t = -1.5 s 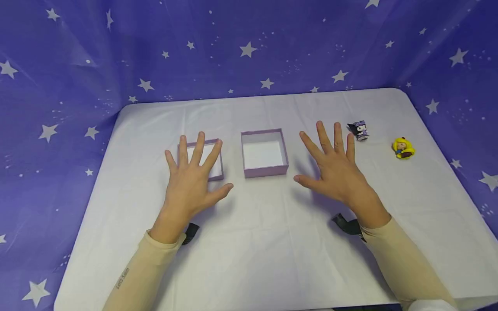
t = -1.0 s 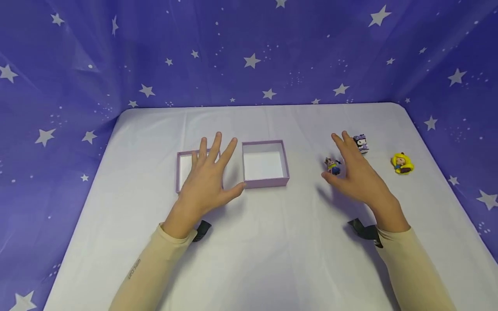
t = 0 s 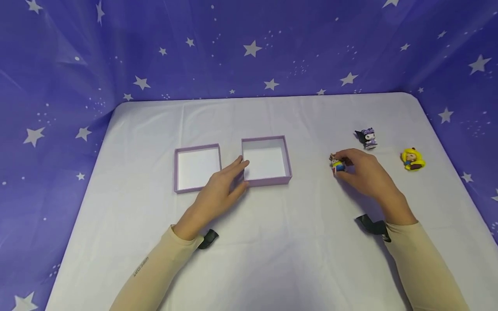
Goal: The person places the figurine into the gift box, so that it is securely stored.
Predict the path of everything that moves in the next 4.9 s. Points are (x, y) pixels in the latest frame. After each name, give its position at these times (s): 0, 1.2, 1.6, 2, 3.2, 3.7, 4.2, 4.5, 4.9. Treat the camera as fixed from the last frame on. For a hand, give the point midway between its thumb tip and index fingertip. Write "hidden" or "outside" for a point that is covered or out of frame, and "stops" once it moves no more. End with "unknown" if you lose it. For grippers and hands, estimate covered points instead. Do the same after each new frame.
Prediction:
small yellow and blue figurine: (338, 164) (322, 147) (308, 147) (285, 152) (251, 169) (250, 172) stops
right hand: (336, 166) (320, 150) (306, 150) (282, 155) (248, 173) (251, 167) (301, 129) (342, 118) (373, 129)

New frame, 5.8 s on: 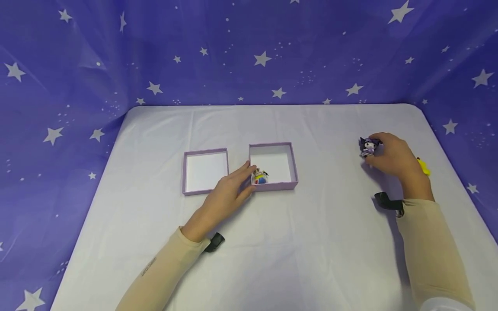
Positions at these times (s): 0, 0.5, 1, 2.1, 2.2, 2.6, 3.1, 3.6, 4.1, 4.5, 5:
black and purple Kuromi figurine: (368, 147) (353, 144) (325, 142) (272, 162) stops
right hand: (368, 146) (353, 144) (326, 142) (272, 162) (271, 162) (269, 166) (272, 159) (336, 134) (408, 132) (421, 154) (411, 167)

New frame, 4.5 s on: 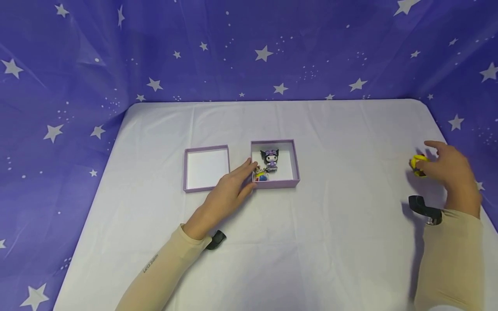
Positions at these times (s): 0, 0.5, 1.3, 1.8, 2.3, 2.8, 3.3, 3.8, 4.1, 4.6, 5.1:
yellow hooded figurine: (419, 165) (419, 164) (371, 153) (336, 155) (300, 159) (286, 168) (284, 169) (284, 170) (284, 171) (284, 171) hidden
purple gift box lid: (206, 168) (206, 168) (206, 168) (206, 168) (206, 168) (206, 168) (206, 168) (206, 168) (206, 168) (206, 164) (238, 137)
right hand: (425, 151) (415, 164) (369, 152) (335, 155) (297, 161) (281, 172) (280, 171) (252, 164) (228, 174) (224, 170) (269, 142)

